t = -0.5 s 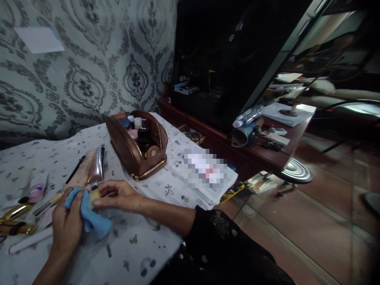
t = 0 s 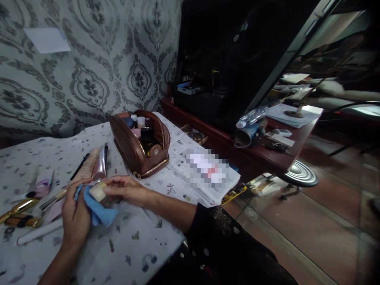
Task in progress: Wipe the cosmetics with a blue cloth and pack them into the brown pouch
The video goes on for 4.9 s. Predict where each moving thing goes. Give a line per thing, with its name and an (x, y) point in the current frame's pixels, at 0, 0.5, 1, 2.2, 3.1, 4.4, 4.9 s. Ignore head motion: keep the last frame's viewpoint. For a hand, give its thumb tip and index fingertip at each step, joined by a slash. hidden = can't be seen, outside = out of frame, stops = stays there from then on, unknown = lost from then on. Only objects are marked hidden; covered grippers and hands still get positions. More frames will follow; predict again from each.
blue cloth: (96, 207) (105, 208) (108, 205) (99, 206) (124, 157) (123, 157) (122, 161)
small jar with cream-yellow lid: (99, 192) (103, 187) (105, 183) (108, 193) (137, 119) (136, 126) (136, 126)
left hand: (85, 185)/(90, 181) (97, 191)/(98, 184) (105, 190)/(100, 178) (99, 187)/(103, 186) (124, 162)/(140, 147) (123, 162)/(139, 148) (122, 164)/(138, 149)
right hand: (103, 191)/(101, 186) (105, 179)/(103, 188) (107, 178)/(108, 182) (102, 205)/(100, 190) (135, 122)/(135, 117) (136, 123)/(138, 123) unknown

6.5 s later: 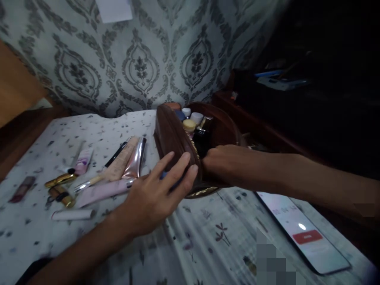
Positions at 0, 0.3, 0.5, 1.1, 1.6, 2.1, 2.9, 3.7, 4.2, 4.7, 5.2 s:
blue cloth: (170, 179) (150, 193) (120, 202) (111, 205) (115, 202) (117, 220) (55, 198) (63, 200) (66, 192) (70, 189) (74, 186)
left hand: (175, 184)/(196, 169) (150, 196)/(167, 180) (108, 190)/(123, 176) (99, 196)/(121, 182) (97, 199)/(111, 183) (113, 209)/(118, 205) (39, 195)/(51, 182) (60, 188)/(69, 177) (63, 174)/(80, 164) unknown
right hand: (208, 171)/(211, 180) (204, 164)/(207, 168) (199, 196)/(184, 181) (130, 182)/(128, 172) (134, 192)/(127, 177) (127, 196)/(126, 187) (129, 198)/(127, 182) (113, 219)/(105, 220) (113, 219)/(105, 222) (118, 219)/(110, 221) (120, 216)/(115, 202)

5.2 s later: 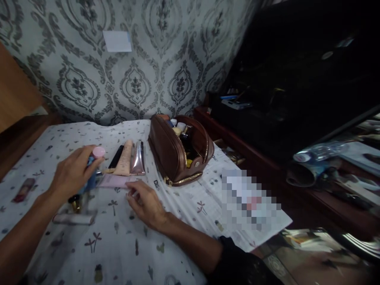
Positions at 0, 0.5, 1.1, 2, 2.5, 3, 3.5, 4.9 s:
blue cloth: (90, 176) (109, 210) (120, 212) (112, 204) (129, 195) (117, 191) (115, 193) hidden
short pink and purple tube with pink cap: (97, 154) (130, 191) (130, 187) (128, 189) (135, 186) (131, 183) (129, 190) (217, 141)
left hand: (102, 157)/(99, 153) (114, 174)/(119, 179) (110, 215)/(126, 199) (108, 190)/(118, 182) (127, 203)/(129, 190) (114, 192)/(115, 189) (114, 191)/(119, 181) (182, 191)/(199, 172)
right hand: (128, 197)/(123, 187) (125, 194)/(124, 178) (133, 181)/(133, 175) (129, 186)/(127, 177) (129, 184)/(137, 186) (129, 184)/(132, 179) (133, 178)/(135, 180) (216, 140)/(219, 132)

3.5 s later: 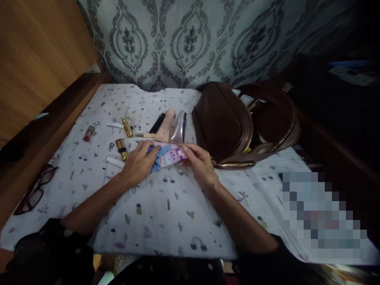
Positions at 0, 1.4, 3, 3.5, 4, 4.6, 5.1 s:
blue cloth: (158, 156) hidden (206, 193) (166, 177) (124, 148) (167, 159) (162, 161)
short pink and purple tube with pink cap: (172, 157) (344, 125) (276, 141) stops
amber bottle with black band and gold cap: (122, 149) (122, 149) (122, 149) (122, 149) (140, 157) (172, 170) (184, 160)
left hand: (157, 154)/(162, 146) (231, 175)/(264, 161) (194, 192)/(216, 179) (162, 166)/(170, 155) (128, 142)/(123, 137) (169, 146)/(163, 151) (162, 142)/(163, 146)
right hand: (181, 146)/(179, 149) (346, 120)/(362, 105) unknown

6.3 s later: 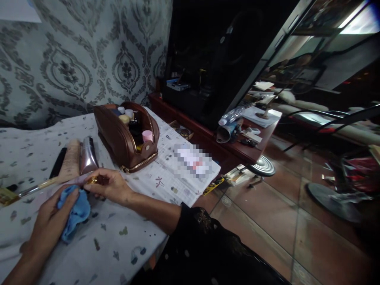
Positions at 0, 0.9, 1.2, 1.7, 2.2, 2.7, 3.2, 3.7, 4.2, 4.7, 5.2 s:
blue cloth: (75, 211) (74, 213) (68, 214) (71, 212) (73, 212) (70, 213) (86, 196) (110, 144) (110, 143) (110, 145) (113, 146)
amber bottle with black band and gold cap: (92, 182) (90, 182) (84, 188) (87, 186) (91, 206) (87, 207) (110, 163) (147, 116) (144, 122) (144, 129) (143, 129)
left hand: (80, 189)/(81, 184) (85, 189)/(84, 187) (80, 185)/(79, 188) (79, 187)/(80, 183) (76, 188)/(76, 187) (68, 187)/(74, 189) (90, 174)/(95, 170) (120, 148)/(135, 137) stops
right hand: (75, 188)/(86, 182) (72, 189)/(83, 182) (76, 190)/(81, 182) (74, 189)/(87, 182) (78, 200)/(70, 201) (76, 212)/(76, 203) (106, 167)/(110, 150) (144, 117)/(144, 104) (141, 123)/(137, 115) (142, 124)/(141, 131) (147, 118)/(143, 122)

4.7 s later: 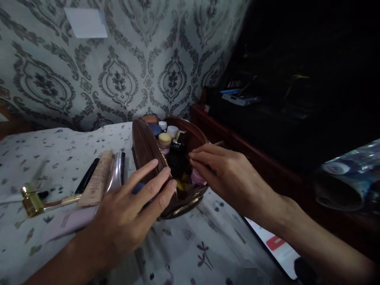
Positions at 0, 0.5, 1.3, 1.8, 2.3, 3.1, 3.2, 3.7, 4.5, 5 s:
blue cloth: (138, 188) (142, 192) (46, 261) outside (33, 279) (86, 264) (86, 264) (92, 253) (78, 267) (77, 262)
small reddish lip gloss: hidden hidden outside outside (22, 264) (89, 273) (87, 274) (89, 262) outside outside
left hand: (152, 201)/(176, 185) (152, 199)/(176, 183) (51, 266)/(71, 244) outside (44, 253)/(60, 217) (92, 247)/(98, 219) (94, 246)/(98, 221) (90, 249)/(88, 214) (74, 259)/(90, 237) (72, 253)/(85, 242)
right hand: (193, 161)/(187, 169) (208, 157)/(196, 160) (147, 254)/(142, 254) (64, 280)/outside (71, 262)/(84, 233) (89, 246)/(102, 221) (88, 247)/(101, 222) (93, 238)/(111, 217) (85, 257)/(95, 232) (86, 258)/(93, 238)

